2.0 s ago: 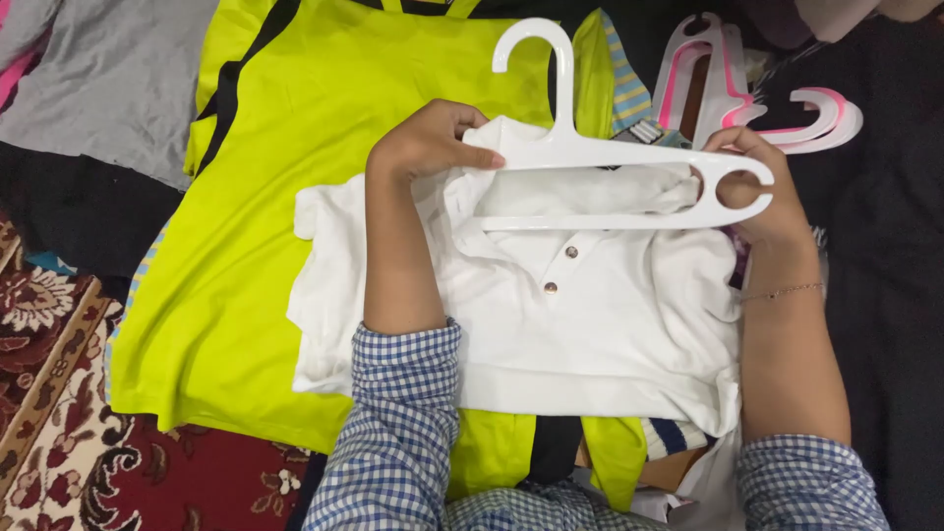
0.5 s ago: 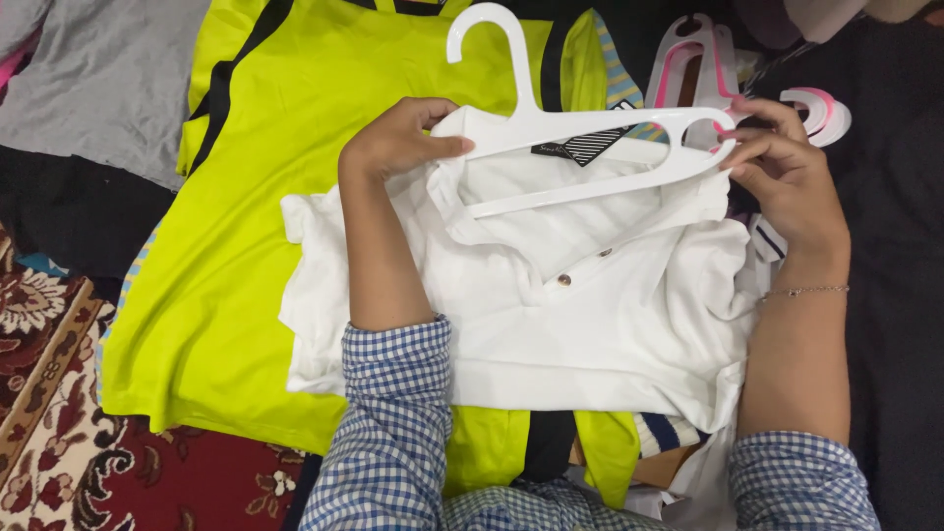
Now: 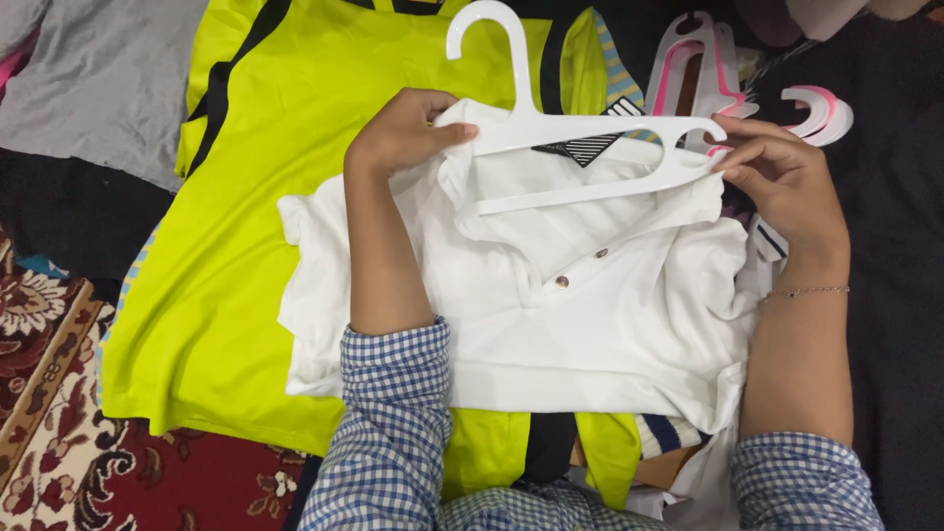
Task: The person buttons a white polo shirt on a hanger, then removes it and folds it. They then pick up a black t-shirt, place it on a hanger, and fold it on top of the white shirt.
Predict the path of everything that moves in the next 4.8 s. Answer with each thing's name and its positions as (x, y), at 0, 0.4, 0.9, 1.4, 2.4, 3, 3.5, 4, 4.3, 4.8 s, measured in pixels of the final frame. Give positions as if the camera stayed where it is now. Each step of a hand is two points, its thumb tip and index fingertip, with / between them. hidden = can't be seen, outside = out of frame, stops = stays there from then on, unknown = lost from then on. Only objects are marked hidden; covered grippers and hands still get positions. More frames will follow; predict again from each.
white plastic hanger: (527, 130) (525, 128) (513, 143) (520, 156) (529, 153) (567, 136) (560, 141) (562, 147) (566, 150) (570, 153)
left hand: (475, 129)/(474, 127) (475, 110)/(440, 125) (504, 115)/(459, 120) (514, 131)/(468, 133) (521, 121)/(474, 124) (489, 103)/(444, 124) (506, 113)/(473, 136) (544, 124)/(529, 129) (549, 122)/(535, 146) (573, 113)/(567, 124)
right hand: (719, 165)/(717, 165) (716, 164)/(714, 163) (694, 158)/(692, 164) (684, 148)/(679, 148) (530, 178)/(547, 145) (579, 146)/(579, 137) (570, 152)/(559, 131) (558, 258)/(561, 253) (520, 286)/(522, 259) (438, 382)/(399, 365)

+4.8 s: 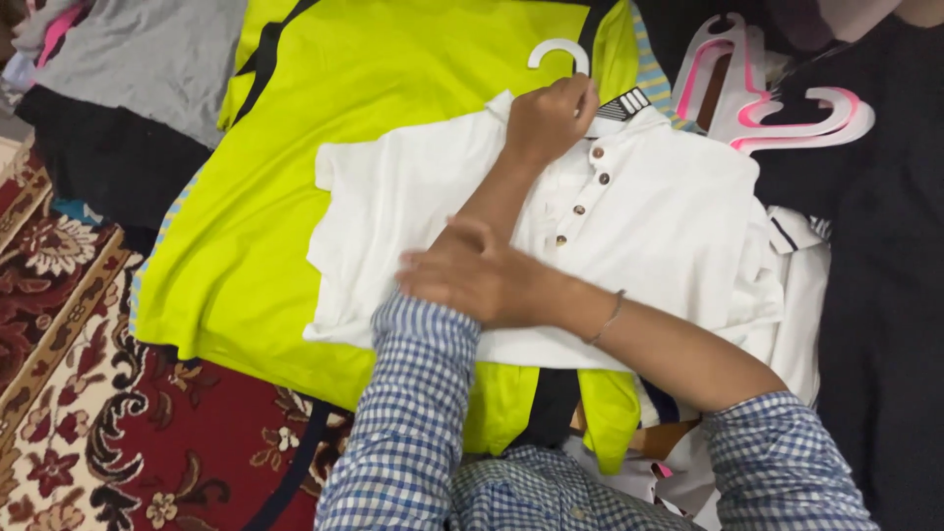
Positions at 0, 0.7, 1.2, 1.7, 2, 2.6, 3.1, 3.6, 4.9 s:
left hand: (591, 86)/(584, 97) (561, 178)/(550, 190) (540, 252)/(530, 245) (537, 240)/(534, 220) (539, 240)/(539, 221) (544, 237)/(542, 216) (541, 238)/(538, 213) (554, 249)/(544, 227) (549, 232)/(552, 213)
right hand: (440, 321)/(407, 293) (571, 217)/(570, 204) (564, 251)/(563, 242) (560, 248)/(558, 238) (556, 246)/(556, 235) (557, 242)/(553, 233) (561, 242)/(558, 228) (560, 244)/(561, 233) (565, 229)/(589, 204)

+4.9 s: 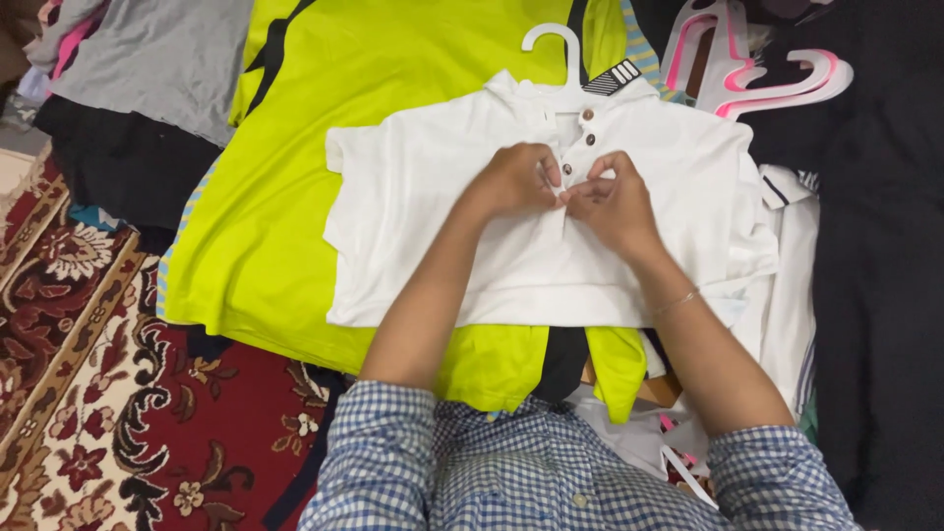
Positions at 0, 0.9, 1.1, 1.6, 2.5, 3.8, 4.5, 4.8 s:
left hand: (554, 203)/(556, 185) (548, 218)/(545, 200) (550, 215)/(550, 196) (542, 207)/(540, 204) (539, 213)/(541, 212) (549, 178)/(531, 174) (545, 175)/(543, 165) (548, 177)/(543, 167)
right hand: (569, 200)/(592, 174) (561, 212)/(586, 196) (563, 202)/(587, 193) (550, 209)/(578, 192) (564, 216)/(588, 189) (563, 176)/(563, 165) stops

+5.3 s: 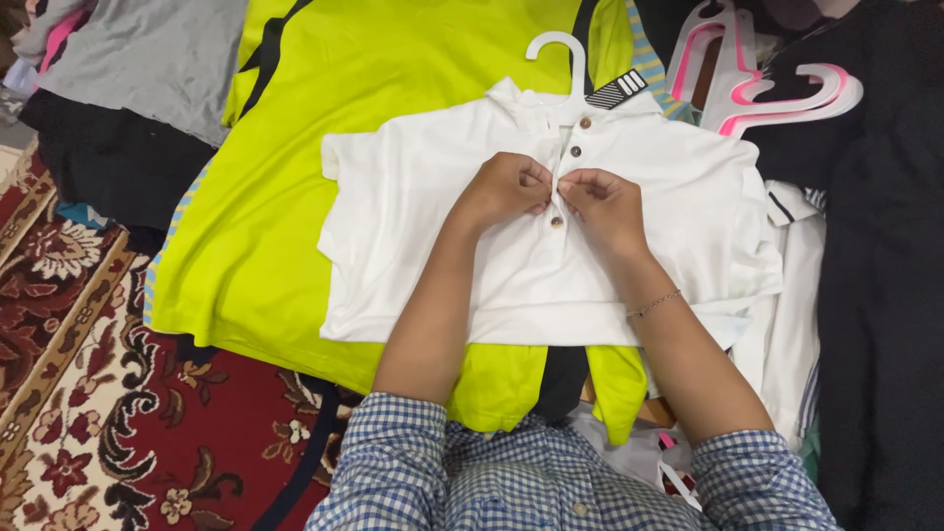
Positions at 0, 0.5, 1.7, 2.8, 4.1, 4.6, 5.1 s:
left hand: (550, 191)/(550, 186) (554, 194)/(549, 187) (552, 190)/(550, 189) (565, 157)/(544, 142) (554, 161)/(549, 114) (556, 166)/(551, 124) (558, 161)/(554, 125)
right hand: (564, 187)/(561, 182) (565, 187)/(563, 183) (572, 189)/(581, 175) (584, 147)/(579, 143) (567, 156)/(569, 151) (575, 159)/(570, 155) (575, 154)/(575, 152)

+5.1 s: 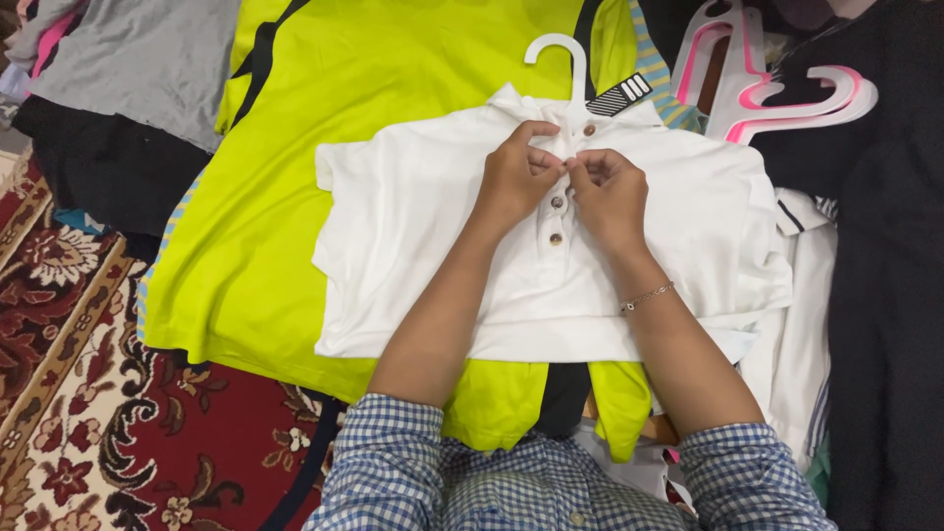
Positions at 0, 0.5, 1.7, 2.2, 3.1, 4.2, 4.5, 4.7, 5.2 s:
left hand: (558, 171)/(554, 134) (551, 164)/(545, 141) (553, 129)/(533, 132) (550, 134)/(539, 134) (560, 136)/(551, 123) (553, 141)/(547, 125) (557, 146)/(549, 127) (563, 151)/(554, 128) (567, 147)/(555, 124)
right hand: (576, 164)/(576, 161) (578, 160)/(576, 161) (570, 142)/(575, 137) (570, 144)/(572, 139) (572, 137)/(572, 128) (579, 141)/(576, 123) (581, 140)/(589, 130) (580, 140)/(593, 131) (578, 140)/(598, 125)

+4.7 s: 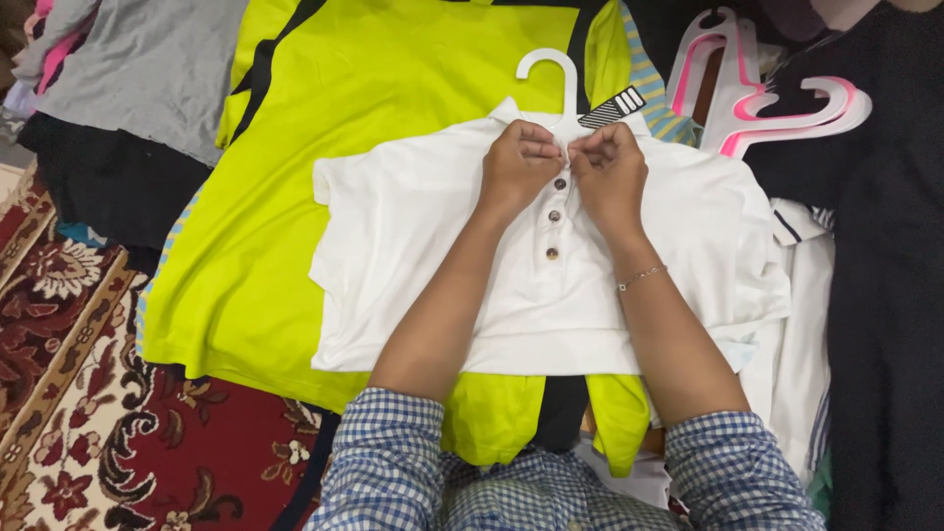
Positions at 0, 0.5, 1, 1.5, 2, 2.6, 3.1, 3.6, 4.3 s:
white polo shirt: (543, 252) (542, 251) (543, 253) (541, 250) (544, 255) (560, 207) stops
white plastic hanger: (569, 130) (569, 130) (569, 130) (569, 130) (564, 134) (586, 62) (580, 90) stops
left hand: (558, 165)/(550, 141) (562, 160)/(550, 137) (559, 151)/(549, 140) (475, 116)/(493, 100) (470, 131)/(478, 128) (484, 105)/(485, 49) (535, 115)/(545, 94) (595, 130)/(564, 115) (558, 121)/(562, 118)
right hand: (575, 153)/(588, 145) (573, 154)/(593, 139) (584, 142)/(594, 139) (641, 127)/(630, 121) (546, 119)/(567, 138) (577, 36)/(594, 33) (597, 108)/(589, 100) (617, 119)/(616, 108) (572, 119)/(591, 110)

